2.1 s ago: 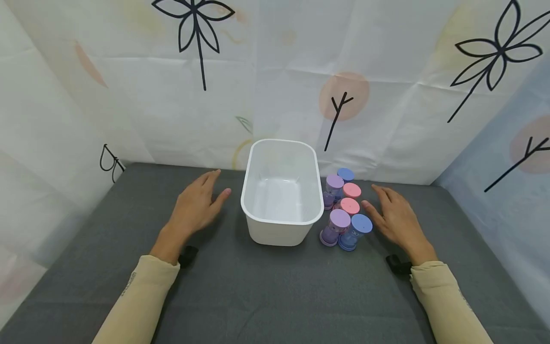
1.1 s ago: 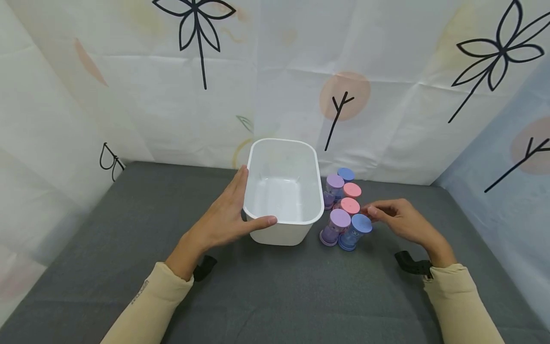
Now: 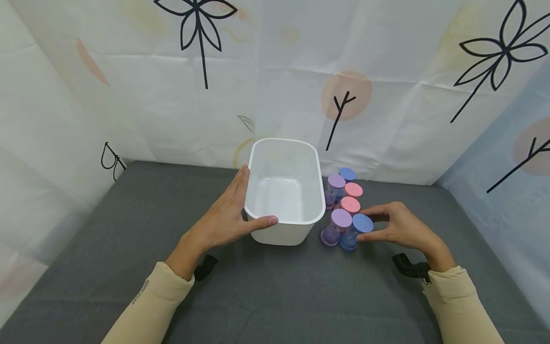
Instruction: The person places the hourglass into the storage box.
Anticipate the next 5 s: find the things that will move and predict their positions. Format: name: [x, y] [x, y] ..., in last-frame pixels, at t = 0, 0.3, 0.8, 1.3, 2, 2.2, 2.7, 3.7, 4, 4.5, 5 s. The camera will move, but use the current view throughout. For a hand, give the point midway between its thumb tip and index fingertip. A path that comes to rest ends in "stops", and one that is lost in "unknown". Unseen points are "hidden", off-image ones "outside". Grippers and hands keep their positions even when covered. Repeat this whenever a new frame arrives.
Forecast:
blue hourglass: [356, 232] [362, 231] [378, 214] [353, 171] [278, 141] [272, 147] [267, 163] [267, 171] stops
right hand: [356, 230] [364, 226] [383, 206] [353, 160] [270, 127] [262, 133] [259, 151] [260, 165] [260, 165] [260, 167] [262, 160]

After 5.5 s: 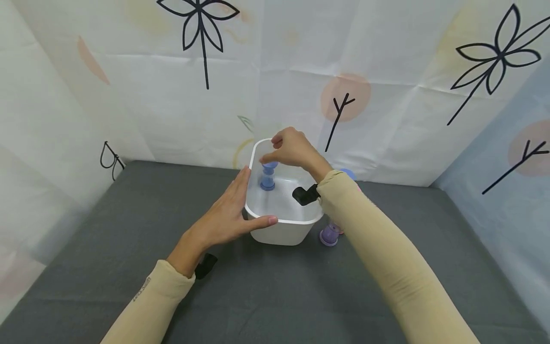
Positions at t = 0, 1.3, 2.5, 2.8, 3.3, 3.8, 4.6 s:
right hand: [265, 152] [350, 193] [350, 214] [348, 218] [339, 222] [323, 233] [326, 223]

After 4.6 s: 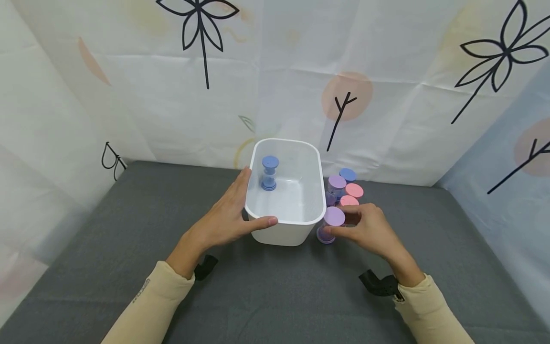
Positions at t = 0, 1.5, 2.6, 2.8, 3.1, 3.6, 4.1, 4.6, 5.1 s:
purple hourglass: [330, 225] [296, 155] [271, 183] stops
right hand: [327, 224] [286, 140] [263, 177] [263, 178] [266, 184] [266, 183] [265, 173] [275, 165] [309, 169]

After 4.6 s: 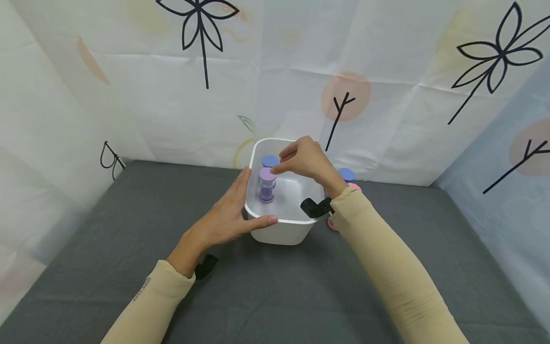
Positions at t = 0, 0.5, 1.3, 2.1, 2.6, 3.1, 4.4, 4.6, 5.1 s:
pink hourglass: [338, 217] [338, 217] [338, 217] [346, 211] [344, 211] [359, 195] [317, 144] [300, 143] [293, 157]
right hand: [274, 165] [308, 168] [350, 189] [347, 206] [338, 211] [360, 188] [307, 127] [289, 124] [281, 144]

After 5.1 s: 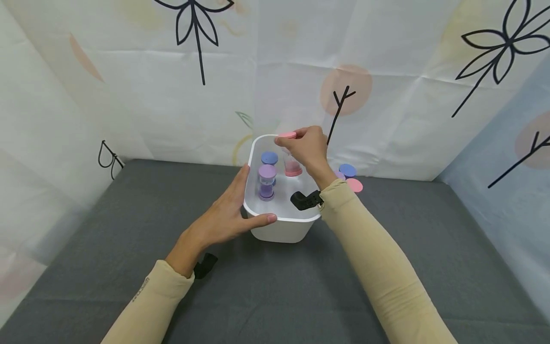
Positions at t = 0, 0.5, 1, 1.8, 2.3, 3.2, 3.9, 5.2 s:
pink hourglass: [290, 155] [291, 165] [292, 173] [285, 178] stops
right hand: [279, 140] [280, 155] [282, 167] [283, 170] [281, 169] [285, 161] [314, 159] [349, 188]

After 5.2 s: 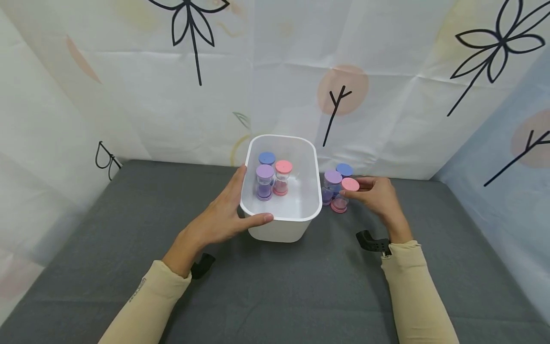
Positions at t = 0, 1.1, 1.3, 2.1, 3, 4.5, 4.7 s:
pink hourglass: [345, 195] [369, 171] [366, 171] [312, 178] [274, 194] [262, 198] [262, 198]
right hand: [346, 187] [374, 153] [371, 153] [305, 169] [258, 192] stops

